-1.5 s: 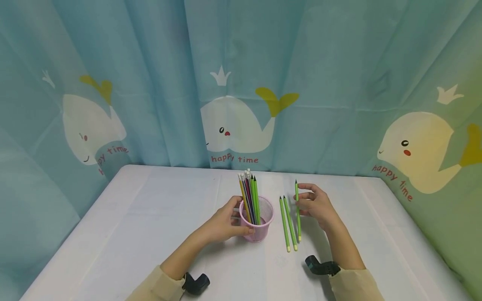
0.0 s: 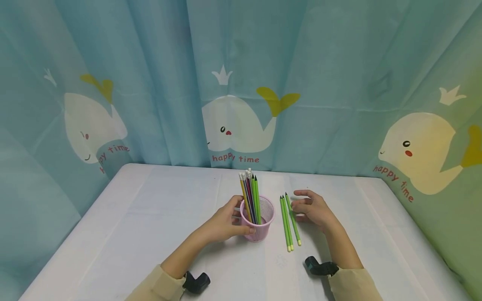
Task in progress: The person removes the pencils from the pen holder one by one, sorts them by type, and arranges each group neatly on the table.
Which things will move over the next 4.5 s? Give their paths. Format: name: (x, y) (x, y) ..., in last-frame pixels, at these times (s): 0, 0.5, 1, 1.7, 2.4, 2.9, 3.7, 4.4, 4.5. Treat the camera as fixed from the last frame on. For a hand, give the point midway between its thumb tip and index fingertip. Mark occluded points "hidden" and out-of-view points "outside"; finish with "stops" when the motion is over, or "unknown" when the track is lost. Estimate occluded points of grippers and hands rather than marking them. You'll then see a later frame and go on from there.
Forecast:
right hand: (293, 200) (291, 195) (282, 193) (275, 192) (263, 197) (257, 201) (258, 199) (263, 194) (265, 193)

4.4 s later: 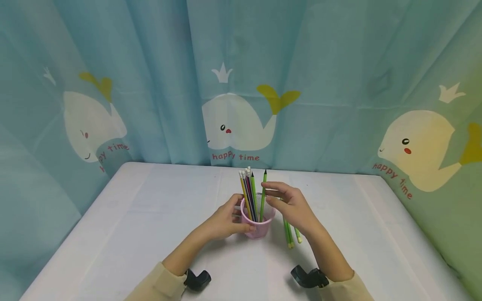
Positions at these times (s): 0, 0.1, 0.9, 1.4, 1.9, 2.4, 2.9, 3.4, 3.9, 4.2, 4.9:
green pencil: (264, 196) (264, 195) (271, 192) (277, 189) (283, 186) (290, 185) (295, 190) (298, 191) (300, 191) (302, 193) (303, 197)
right hand: (264, 192) (265, 191) (273, 186) (282, 182) (291, 178) (296, 176) (298, 178) (304, 174) (305, 174) (306, 176) (305, 181)

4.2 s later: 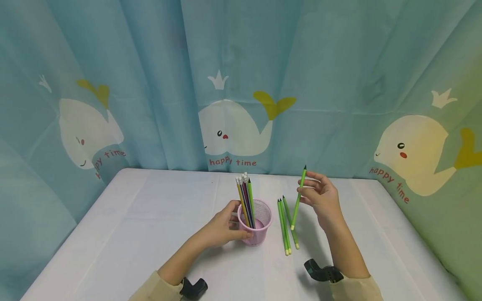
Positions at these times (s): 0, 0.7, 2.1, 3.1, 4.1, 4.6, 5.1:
green pencil: (299, 197) (301, 203) (299, 213) (298, 217) (296, 219) (296, 228) (296, 228)
right hand: (303, 181) (302, 186) (298, 196) (296, 200) (295, 204) (294, 203) (288, 198)

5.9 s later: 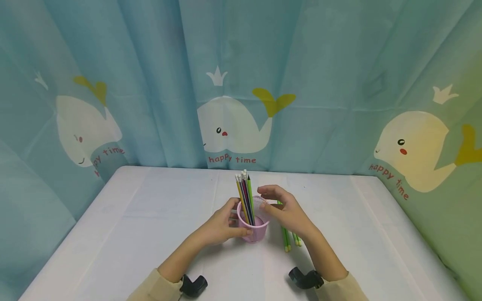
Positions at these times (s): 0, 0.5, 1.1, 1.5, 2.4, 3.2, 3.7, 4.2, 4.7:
green pencil: (252, 200) (252, 200) (253, 200) (256, 200) (267, 194) (276, 189) (286, 188) (289, 191) (292, 192)
right hand: (259, 198) (249, 208) (252, 206) (256, 202) (269, 190) (279, 184) (289, 180) (293, 177) (295, 177)

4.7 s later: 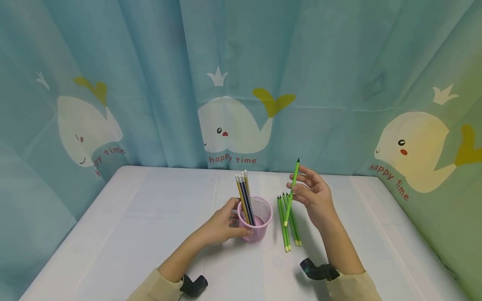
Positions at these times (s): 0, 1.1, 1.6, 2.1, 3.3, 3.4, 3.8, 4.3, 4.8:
green pencil: hidden (299, 194) (303, 196) (304, 200) (301, 212) (300, 213) (301, 214) stops
right hand: (295, 177) (300, 178) (302, 181) (304, 185) (298, 198) (298, 198) (297, 200) stops

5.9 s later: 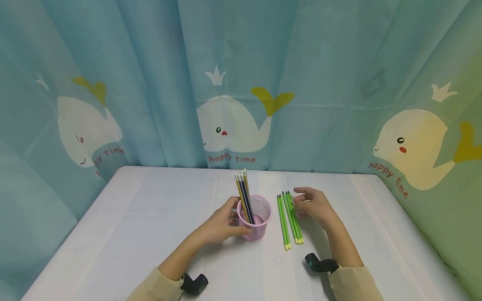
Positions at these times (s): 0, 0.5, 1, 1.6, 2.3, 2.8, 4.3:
yellow pencil with white eraser: (241, 198) (241, 198) (241, 198) (241, 198) (242, 194) (239, 192) (220, 175)
left hand: (249, 217) (248, 216) (247, 211) (239, 198) (243, 193) (238, 188) (215, 168)
right hand: (295, 197) (274, 200) (256, 211) stops

